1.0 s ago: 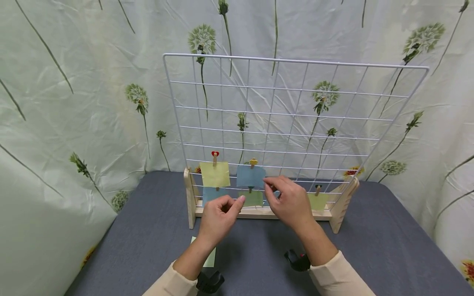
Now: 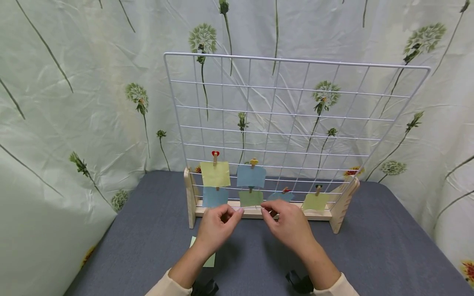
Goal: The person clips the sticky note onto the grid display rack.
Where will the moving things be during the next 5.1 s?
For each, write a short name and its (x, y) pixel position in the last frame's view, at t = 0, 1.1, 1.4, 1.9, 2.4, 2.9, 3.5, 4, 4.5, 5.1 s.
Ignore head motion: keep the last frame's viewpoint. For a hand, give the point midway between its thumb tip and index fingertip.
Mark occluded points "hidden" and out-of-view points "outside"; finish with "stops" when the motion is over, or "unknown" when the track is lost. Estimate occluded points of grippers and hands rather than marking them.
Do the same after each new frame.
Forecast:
left hand: (239, 218) (228, 232) (224, 234) (221, 240) (219, 246) (215, 247) (203, 244) stops
right hand: (260, 211) (275, 231) (282, 235) (291, 243) (298, 249) (307, 255) (307, 259) (304, 257) stops

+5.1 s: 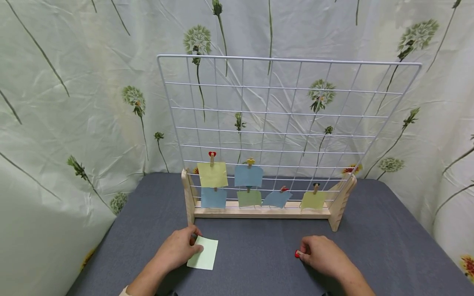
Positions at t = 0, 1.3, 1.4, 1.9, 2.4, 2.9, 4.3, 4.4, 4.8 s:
light green sticky note: (204, 253) (216, 243) (218, 241) (224, 236) (230, 231) (235, 225) (255, 210) (256, 209) (264, 204)
small wooden clip with red decoration: (298, 255) (301, 246) (302, 245) (302, 238) (302, 231) (298, 222) (292, 198) (291, 197) (293, 193)
left hand: (199, 244) (208, 236) (209, 235) (214, 231) (219, 227) (224, 221) (245, 205) (245, 204) (252, 200)
right hand: (301, 259) (299, 253) (299, 252) (299, 243) (299, 236) (295, 226) (291, 200) (291, 199) (294, 194)

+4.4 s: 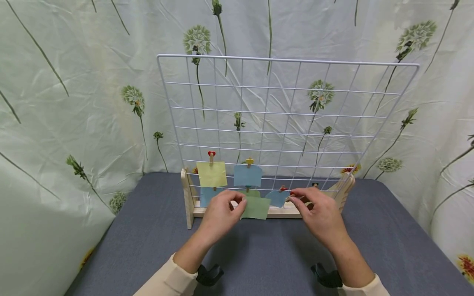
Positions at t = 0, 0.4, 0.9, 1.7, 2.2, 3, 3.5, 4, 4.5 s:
light green sticky note: (256, 208) (263, 204) (267, 196) (275, 190) (278, 188) (282, 183) (284, 178) stops
small wooden clip with red decoration: (290, 197) (292, 193) (291, 187) (292, 180) (291, 178) (292, 175) (291, 171) (287, 167) (286, 166)
left hand: (244, 203) (251, 199) (255, 193) (265, 186) (268, 184) (272, 177) (273, 172) stops
right hand: (290, 198) (293, 194) (293, 189) (293, 183) (293, 180) (294, 175) (292, 172) (289, 167) (286, 167)

